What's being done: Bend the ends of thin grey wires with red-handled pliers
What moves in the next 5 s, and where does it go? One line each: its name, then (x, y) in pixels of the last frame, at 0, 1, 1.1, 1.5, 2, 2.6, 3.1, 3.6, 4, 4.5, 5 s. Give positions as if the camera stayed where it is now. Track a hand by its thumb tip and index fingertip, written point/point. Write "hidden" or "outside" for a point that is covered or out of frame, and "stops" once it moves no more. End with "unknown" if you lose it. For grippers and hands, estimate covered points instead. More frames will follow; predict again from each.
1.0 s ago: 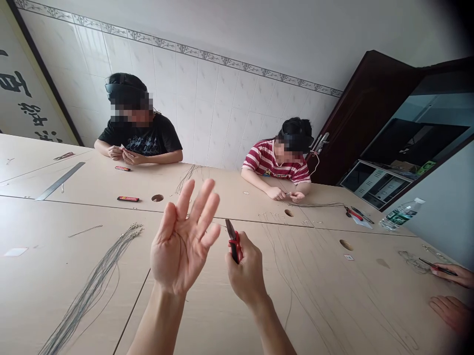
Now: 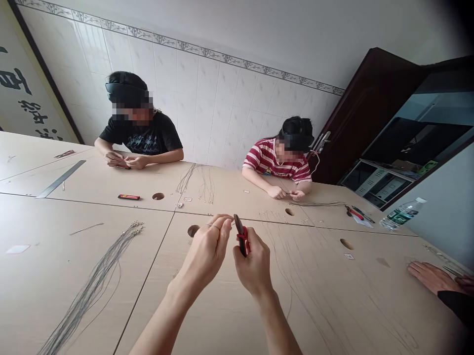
red-handled pliers: (241, 236) (238, 235) (238, 236) (238, 236) (236, 232) (246, 229) (246, 230) (257, 226) (286, 223) (262, 231) (253, 241)
thin grey wire: (233, 220) (231, 227) (230, 228) (229, 229) (228, 228) (226, 228) (229, 229) (247, 234) (268, 227) (244, 229) (233, 240)
left hand: (230, 221)/(240, 235) (230, 230)/(219, 244) (229, 230)/(218, 244) (226, 234)/(215, 246) (226, 227)/(224, 242) (220, 223)/(221, 234) (223, 230)/(222, 243) (229, 244)/(242, 235) (176, 227)/(192, 221) (184, 220)/(178, 224) (231, 239)/(232, 243)
right hand: (241, 248)/(240, 248) (241, 249)/(243, 251) (241, 249)/(243, 251) (240, 251)/(242, 251) (237, 245)/(236, 244) (233, 228)/(235, 234) (231, 231)/(235, 241) (242, 226)/(246, 235) (270, 218)/(271, 227) (247, 229)/(251, 240) (237, 239)/(241, 249)

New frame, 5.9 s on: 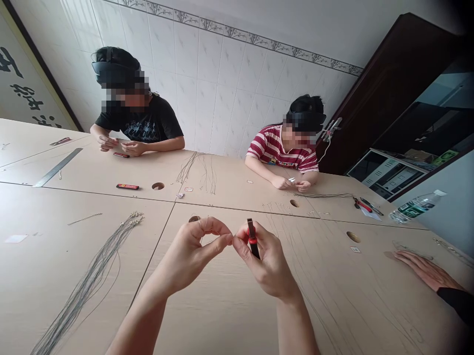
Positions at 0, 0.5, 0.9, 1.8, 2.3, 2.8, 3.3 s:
red-handled pliers: (253, 241) (256, 232) (255, 235) (250, 231) (248, 226) (252, 227) (301, 210)
thin grey wire: (233, 238) (235, 234) (231, 236) (228, 234) (223, 234) (224, 239) (289, 275)
left hand: (230, 234)/(230, 243) (229, 237)/(232, 237) (226, 235)/(226, 241) (226, 228)/(225, 237) (231, 224)/(230, 234) (236, 227)/(233, 238) (250, 241)/(248, 249)
right hand: (236, 238)/(243, 249) (236, 235)/(242, 247) (234, 237)/(239, 248) (234, 234)/(236, 242) (230, 227)/(230, 231) (235, 225)/(235, 233) (286, 206)/(285, 213)

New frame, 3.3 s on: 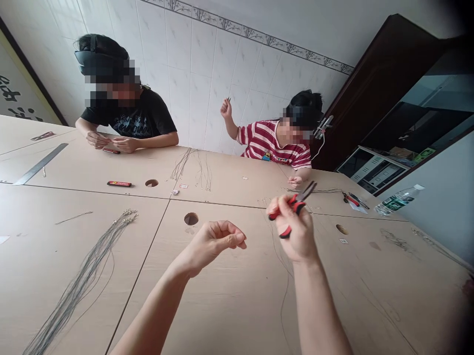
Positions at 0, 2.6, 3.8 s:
red-handled pliers: (295, 204) (269, 195) (304, 292)
left hand: (246, 235)/(244, 243) (321, 334)/outside (318, 342)/outside
right hand: (281, 201)/(280, 207) (263, 197)/(266, 196) (300, 304)/(305, 301)

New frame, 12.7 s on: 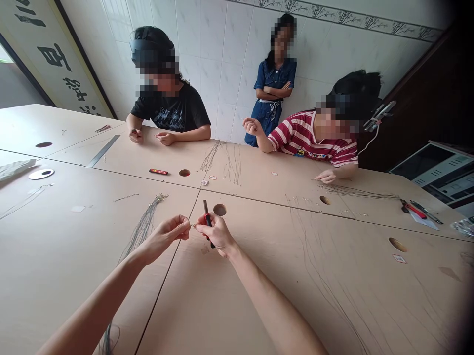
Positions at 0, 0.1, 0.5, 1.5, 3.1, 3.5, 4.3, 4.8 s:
red-handled pliers: (209, 221) (209, 221) (211, 223) (251, 225) hidden hidden hidden (313, 241)
thin grey wire: (191, 225) (191, 225) (193, 226) (198, 244) hidden hidden hidden (272, 298)
left hand: (191, 222)/(188, 231) (192, 222)/(189, 231) (194, 222)/(190, 230) (173, 202)/(170, 205) (181, 237)/(189, 220) (182, 236)/(189, 220) outside/(145, 324) (200, 287)/(215, 263)
right hand: (196, 226)/(200, 223) (196, 226)/(201, 223) (197, 228)/(203, 225) (228, 232)/(232, 229) unknown

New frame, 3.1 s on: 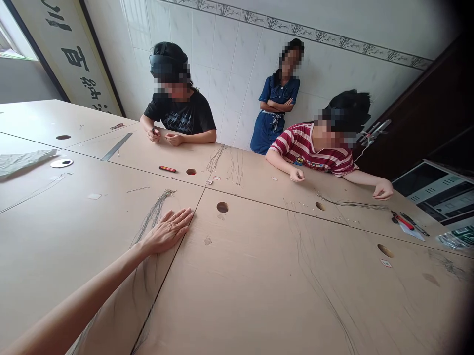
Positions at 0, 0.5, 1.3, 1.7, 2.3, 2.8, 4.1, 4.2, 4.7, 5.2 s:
red-handled pliers: hidden hidden hidden (303, 224) (294, 203) (287, 213) (291, 215) (291, 215) (297, 215) (293, 215)
thin grey wire: hidden hidden hidden (269, 267) (263, 237) (253, 235) stops
left hand: (187, 228)/(194, 214) (188, 227)/(194, 214) (130, 329)/(155, 296) (210, 257)/(223, 241) (274, 205)/(273, 212) (269, 206)/(266, 215) (266, 205)/(266, 215) (266, 205)/(265, 215) (268, 212)/(266, 221) (264, 204)/(263, 215)

